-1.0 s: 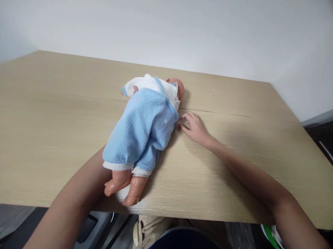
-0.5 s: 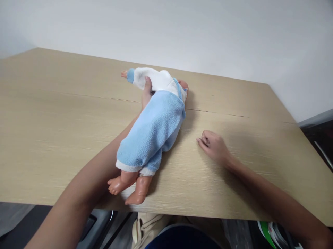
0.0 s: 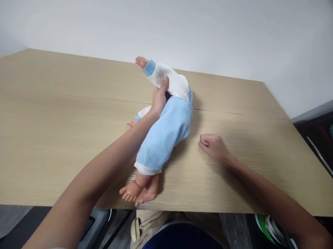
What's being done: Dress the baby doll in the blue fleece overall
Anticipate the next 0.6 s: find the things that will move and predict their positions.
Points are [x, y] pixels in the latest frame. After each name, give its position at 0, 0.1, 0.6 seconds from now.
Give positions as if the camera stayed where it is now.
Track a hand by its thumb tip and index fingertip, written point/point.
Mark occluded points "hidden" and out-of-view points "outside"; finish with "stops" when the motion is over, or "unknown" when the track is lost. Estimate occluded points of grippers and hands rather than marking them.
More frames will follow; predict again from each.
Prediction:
baby doll in white pajamas: [174, 111] [178, 111] [178, 120]
blue fleece overall: [166, 133] [170, 134] [177, 143]
left hand: [169, 74]/[175, 76] [174, 75]/[178, 77] [190, 81]/[188, 79]
right hand: [204, 144]/[209, 145] [203, 143]/[210, 144] [201, 136]/[210, 140]

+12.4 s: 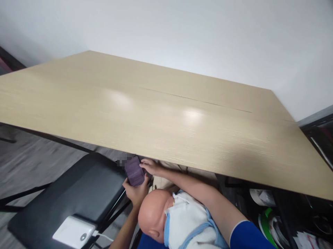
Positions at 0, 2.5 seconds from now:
smartphone: [134, 170] [121, 170]
left hand: [145, 174]/[129, 177] [133, 173]/[112, 176]
right hand: [139, 166]/[137, 165] [132, 178]/[137, 171]

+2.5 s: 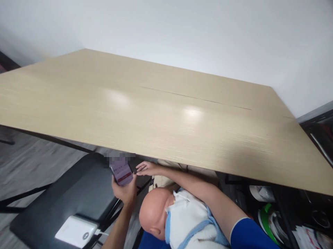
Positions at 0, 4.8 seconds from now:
smartphone: [121, 169] [126, 185]

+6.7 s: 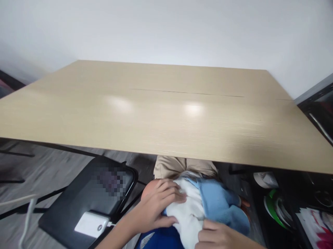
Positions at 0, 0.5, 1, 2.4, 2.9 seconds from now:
baby doll in white pajamas: [194, 207] [197, 210] [196, 206] [188, 214] [185, 214]
left hand: [180, 225]/[185, 201] [180, 234]/[192, 200] outside/[192, 216] [174, 201]/[162, 200] [171, 197]/[164, 201]
right hand: outside outside [229, 219]/[230, 225] [190, 168]/[196, 169] [221, 183]/[220, 182]

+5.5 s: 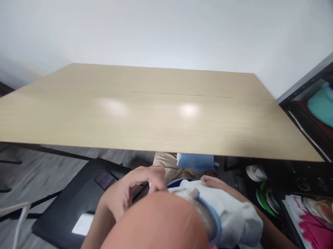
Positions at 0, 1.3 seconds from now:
baby doll in white pajamas: [208, 207] [189, 128]
right hand: [199, 180]/[203, 188] [202, 113]/[199, 118]

